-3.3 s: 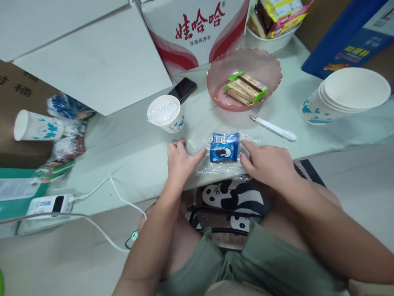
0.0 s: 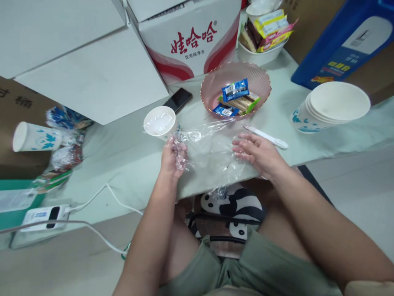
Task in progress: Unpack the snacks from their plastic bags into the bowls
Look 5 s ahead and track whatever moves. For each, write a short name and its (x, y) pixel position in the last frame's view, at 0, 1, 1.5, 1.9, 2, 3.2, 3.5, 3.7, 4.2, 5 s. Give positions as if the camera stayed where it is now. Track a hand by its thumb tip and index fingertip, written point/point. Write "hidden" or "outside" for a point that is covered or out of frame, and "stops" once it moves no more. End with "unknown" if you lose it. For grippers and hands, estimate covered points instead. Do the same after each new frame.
clear plastic wrap: hidden (228, 161) (217, 160) (220, 158) (221, 160) (223, 152) (226, 154) (229, 163) (239, 176) (225, 179)
right hand: (241, 137)/(242, 137) (251, 133)/(254, 136) (253, 139)/(251, 138) (258, 134)/(256, 133) (258, 134)/(256, 133) (257, 140)/(254, 138) (262, 139)/(260, 139) (265, 147)/(263, 149) (279, 168)/(266, 163) (230, 161)/(238, 158)

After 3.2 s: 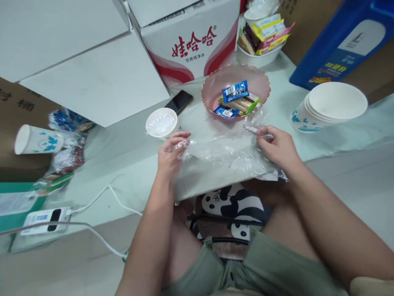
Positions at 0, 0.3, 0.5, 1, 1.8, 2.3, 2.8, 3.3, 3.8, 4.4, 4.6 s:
clear plastic wrap: (225, 151) (228, 153) (230, 162) (240, 175) (227, 178) (222, 193) (218, 178) (221, 170) (219, 154) (215, 159) (218, 157)
left hand: (187, 143)/(186, 144) (195, 158)/(191, 152) (195, 165)/(193, 168) (194, 183)/(203, 188) (188, 145)/(200, 147) (206, 159)/(182, 128) (212, 159)/(210, 155) (197, 158)/(203, 161) (205, 157)/(201, 145) (196, 153)/(198, 156) (204, 153)/(198, 154)
right hand: (258, 140)/(255, 137) (263, 138)/(261, 139) (266, 146)/(264, 148) (280, 166)/(267, 162) (232, 160)/(240, 157) (217, 166)/(214, 165) (226, 161)/(219, 152) (237, 146)/(235, 146) (226, 150)/(231, 134) (237, 148)/(234, 150) (233, 147)/(237, 151)

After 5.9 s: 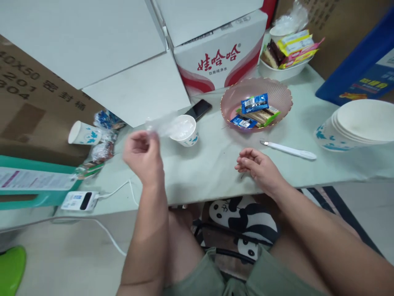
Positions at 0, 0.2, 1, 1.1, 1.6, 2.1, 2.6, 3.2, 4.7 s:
clear plastic wrap: (163, 125) (185, 126) (188, 127) stops
clear plastic wrap: (102, 152) (102, 152) (102, 152) (102, 152) (102, 152) (102, 152) (136, 166) (202, 160) (217, 158)
red-brown snack packets: (105, 153) (105, 153) (105, 153) (105, 153) (105, 153) (105, 153) (137, 166) (204, 161) (219, 159)
white craft knife: (289, 150) (289, 150) (289, 150) (289, 150) (289, 150) (289, 150) (289, 150) (289, 150) (262, 170)
left hand: (163, 132)/(157, 132) (174, 130)/(178, 128) unknown
right hand: (237, 159)/(241, 156) (234, 163)/(237, 161) (231, 164)/(232, 165) (230, 164)/(231, 166) (209, 184)/(231, 186) (121, 168)/(115, 161) (140, 171)/(135, 159) (206, 174)/(205, 161) (266, 171)/(261, 173)

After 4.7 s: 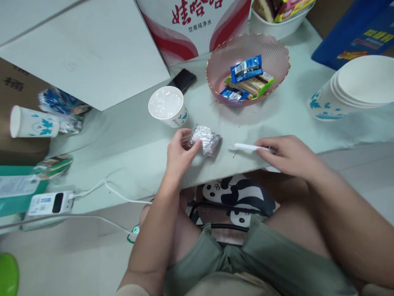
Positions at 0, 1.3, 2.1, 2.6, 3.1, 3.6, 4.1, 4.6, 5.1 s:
clear plastic wrap: (205, 140) (223, 142) (218, 140) (215, 142) (212, 143) (215, 142) (218, 143) (225, 140) (209, 144)
red-brown snack packets: (207, 141) (216, 142) (216, 141) (216, 143) (212, 143) (227, 140) (227, 140) (230, 141) (219, 144)
white craft knife: (254, 148) (269, 123) stops
left hand: (201, 141)/(194, 135) (209, 143)/(208, 145) (181, 143)/(178, 138) (194, 136)/(194, 136) (194, 135)/(191, 128) (186, 133)/(187, 132) (199, 137)/(200, 138) (198, 129)/(198, 132) (182, 130)/(181, 135)
right hand: (257, 149)/(252, 151) (250, 147)/(246, 148) (270, 130)/(258, 130) (233, 147)/(229, 138) (234, 149)/(230, 137) (255, 137)/(246, 133) (243, 139)/(241, 141) (255, 120)/(250, 122) (233, 146)/(217, 142)

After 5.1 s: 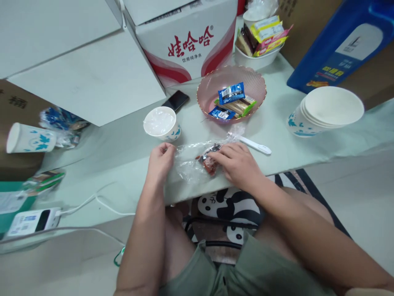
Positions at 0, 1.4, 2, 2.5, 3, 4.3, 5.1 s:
clear plastic wrap: (200, 160) (211, 166) (204, 162) (199, 153) (211, 161) (204, 178) (210, 183)
red-brown snack packets: (209, 160) (220, 163) (224, 153) (239, 146) (228, 98) (221, 107) (221, 107)
left hand: (175, 146)/(174, 151) (195, 160)/(189, 154) (193, 143)/(195, 157) (173, 145)/(171, 154) (180, 144)/(180, 150) (173, 143)/(181, 147) (174, 147)/(177, 153)
right hand: (223, 161)/(207, 158) (237, 156)/(237, 160) (215, 163)/(224, 149) (241, 148)/(237, 137) (239, 96)/(243, 72) (274, 197)/(249, 138) (232, 148)/(236, 145)

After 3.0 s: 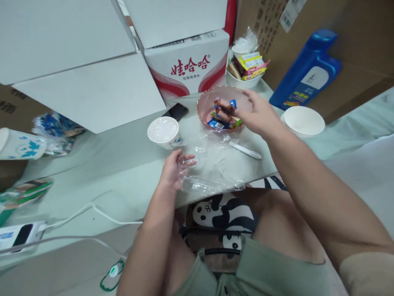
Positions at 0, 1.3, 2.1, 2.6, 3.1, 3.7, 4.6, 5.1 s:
clear plastic wrap: (212, 164) (206, 181) (212, 184) (215, 162) (232, 156) (222, 169) (218, 174) (218, 177)
red-brown snack packets: (225, 112) (219, 118) stops
left hand: (183, 149)/(184, 154) (178, 148)/(185, 152) (180, 152)/(182, 157) (180, 154)/(179, 157) (191, 160)/(187, 151) (193, 157)/(190, 158) (187, 160)/(180, 155) (174, 155)/(167, 159)
right hand: (235, 111)/(238, 93) (270, 183)/(246, 143) (230, 154)/(233, 150) (239, 148)/(245, 140) (260, 136)/(254, 139) (247, 142)/(243, 143) (240, 154)/(244, 152) (251, 151)/(262, 157)

